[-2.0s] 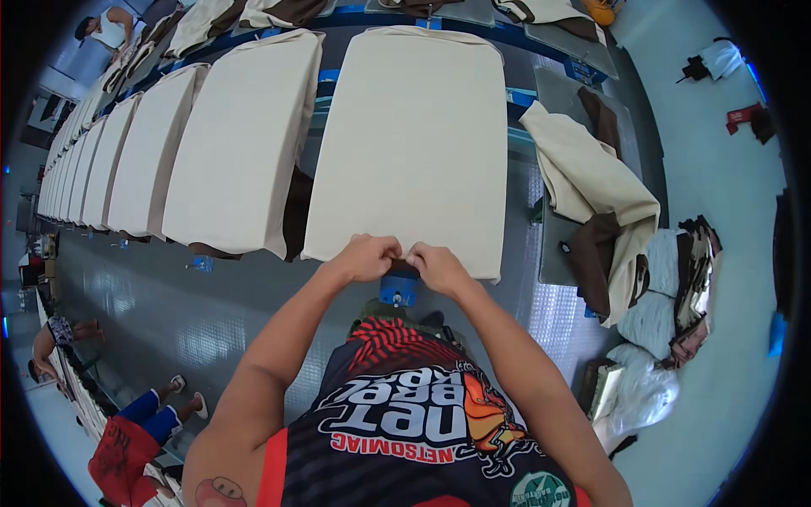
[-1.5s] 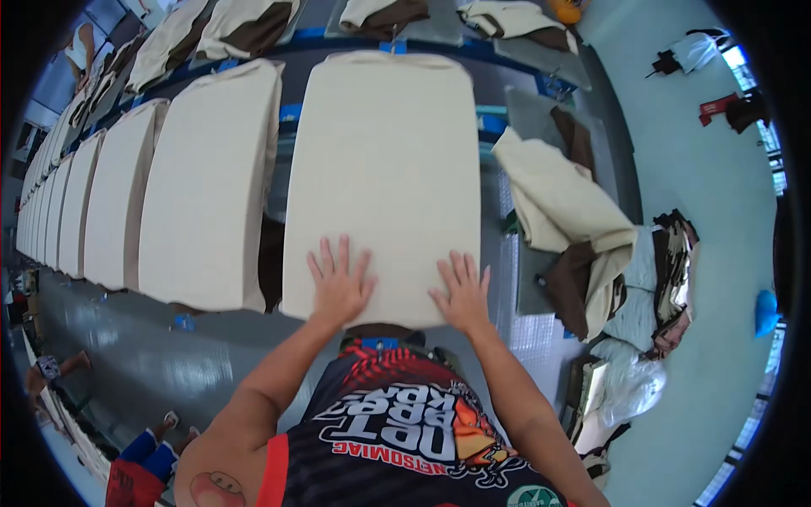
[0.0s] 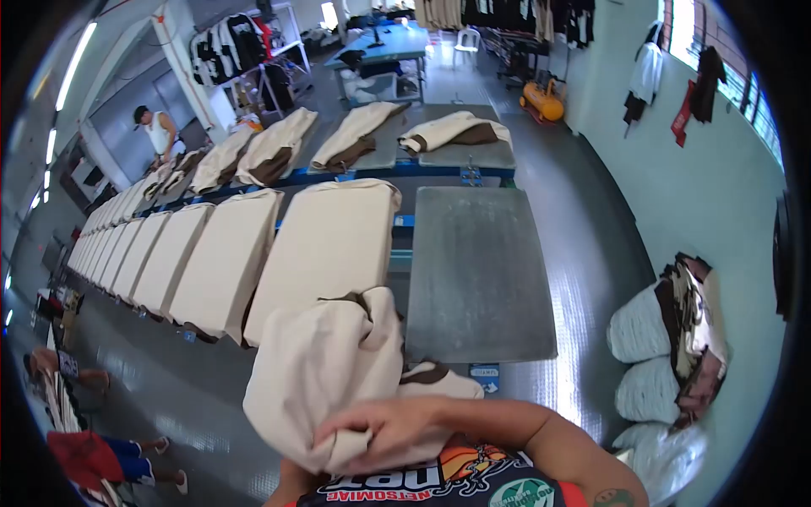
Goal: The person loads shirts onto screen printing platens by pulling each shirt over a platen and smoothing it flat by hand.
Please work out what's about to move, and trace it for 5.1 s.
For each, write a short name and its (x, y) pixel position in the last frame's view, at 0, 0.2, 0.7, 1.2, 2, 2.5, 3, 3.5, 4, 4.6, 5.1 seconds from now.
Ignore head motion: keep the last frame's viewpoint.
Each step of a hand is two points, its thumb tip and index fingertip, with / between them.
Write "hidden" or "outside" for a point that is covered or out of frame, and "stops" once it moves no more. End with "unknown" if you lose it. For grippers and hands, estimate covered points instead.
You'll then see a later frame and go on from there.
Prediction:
cream shirt with brown collar and sleeves: (336, 380) (280, 417) outside outside outside outside outside (464, 441) (477, 369) (474, 271) (471, 271)
left hand: (331, 350)/(353, 344) (261, 393)/(288, 370) outside/(256, 501) outside outside (278, 466)/(281, 462) outside (371, 409)/(369, 403) (373, 358)/(376, 355) (399, 185)/(404, 186) (408, 196)/(415, 195)
right hand: (351, 468)/(315, 450) outside/(303, 495) outside outside outside unknown

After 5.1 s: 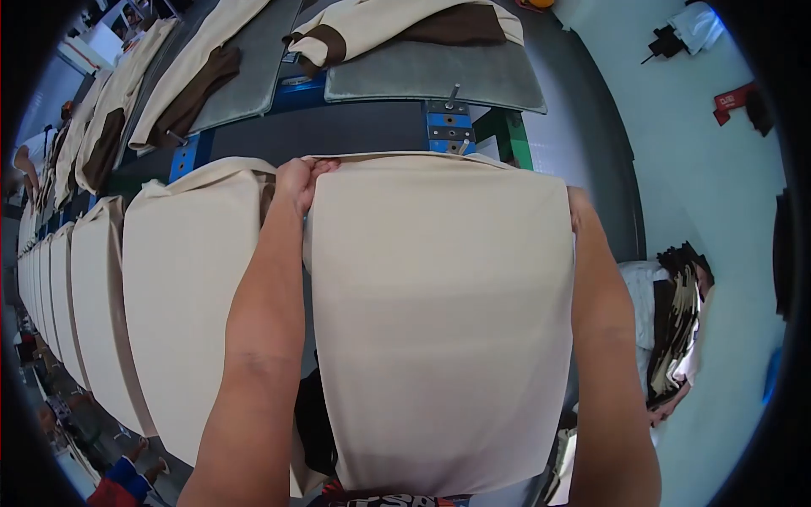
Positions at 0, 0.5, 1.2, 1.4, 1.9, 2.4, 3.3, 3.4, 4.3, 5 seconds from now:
cream shirt with brown collar and sleeves: (437, 317) (456, 384) (451, 404) (456, 416) (451, 397) (446, 366) (433, 358) (439, 351) (442, 328) (442, 328)
left hand: (310, 160)/(324, 156) (323, 442)/(323, 433) (355, 494)/(356, 475) outside/(351, 495) (356, 499)/(351, 493) (352, 482)/(347, 479) (323, 494)/(315, 486) (324, 492)/(317, 484) (334, 490)/(320, 478) (469, 321)/(450, 267)
right hand: (554, 187)/(541, 187) (564, 405)/(567, 392) (534, 463)/(530, 449) (547, 466)/(543, 456) (539, 470)/(535, 463) (534, 461)/(533, 451) (561, 445)/(557, 445) (563, 446)/(560, 441) (558, 437)/(568, 422) (491, 289)/(518, 241)

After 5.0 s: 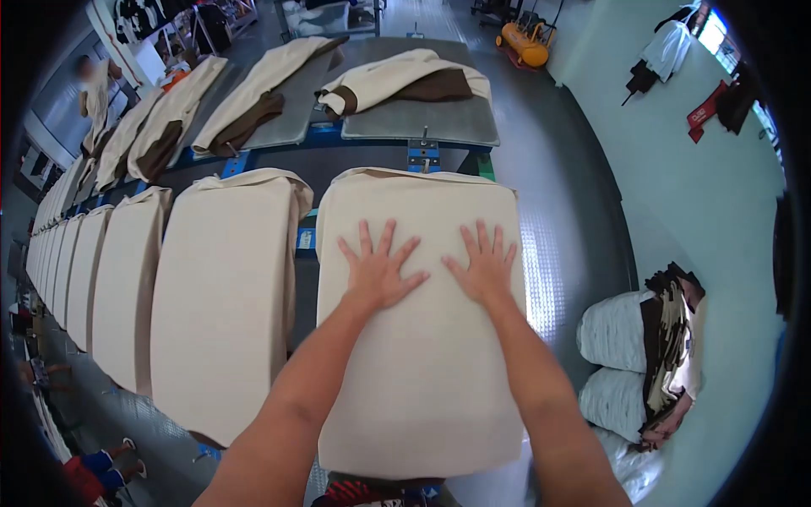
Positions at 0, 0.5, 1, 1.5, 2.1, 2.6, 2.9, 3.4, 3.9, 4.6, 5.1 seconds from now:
left hand: (427, 275)/(414, 239) (402, 179)/(390, 165) (382, 366)/(362, 326) (464, 370)/(462, 334) (483, 215)/(464, 187) (460, 456)/(466, 430) (357, 505)/(352, 487) (285, 503)/(286, 506) outside outside (258, 500)/(260, 498)
right hand: (447, 260)/(467, 227) (470, 187)/(476, 179) (487, 357)/(503, 325) (482, 429)/(495, 408) (482, 429)/(493, 410) (496, 427)/(499, 410) (499, 425)/(503, 410) unknown

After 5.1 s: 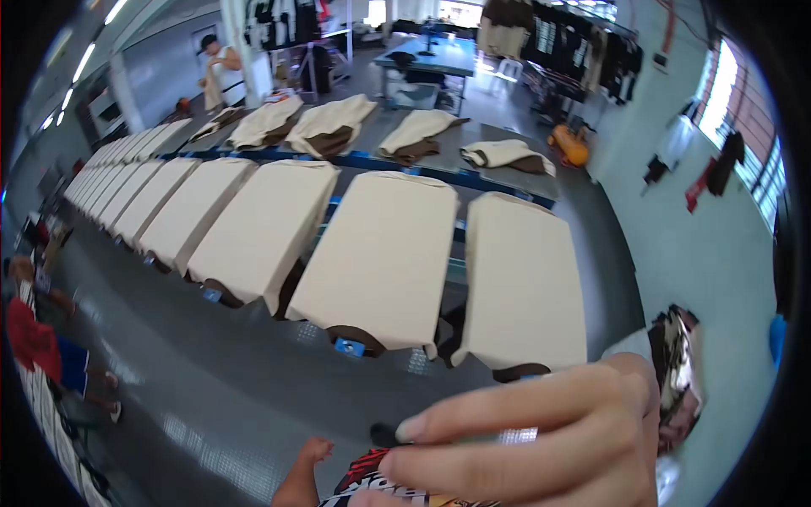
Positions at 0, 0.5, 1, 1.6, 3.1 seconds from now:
cream shirt with brown collar and sleeves: (507, 156) (507, 156) (507, 156) (507, 156) (523, 154)
left hand: (331, 446)/(331, 446) (382, 434)/(377, 434) (661, 361)/(660, 358) (744, 243)/(736, 238) (565, 169)/(566, 177)
right hand: (436, 484)/(439, 464) (708, 431)/(713, 420) (730, 350)/(732, 346) (662, 429)/(657, 434) (635, 226)/(634, 231)

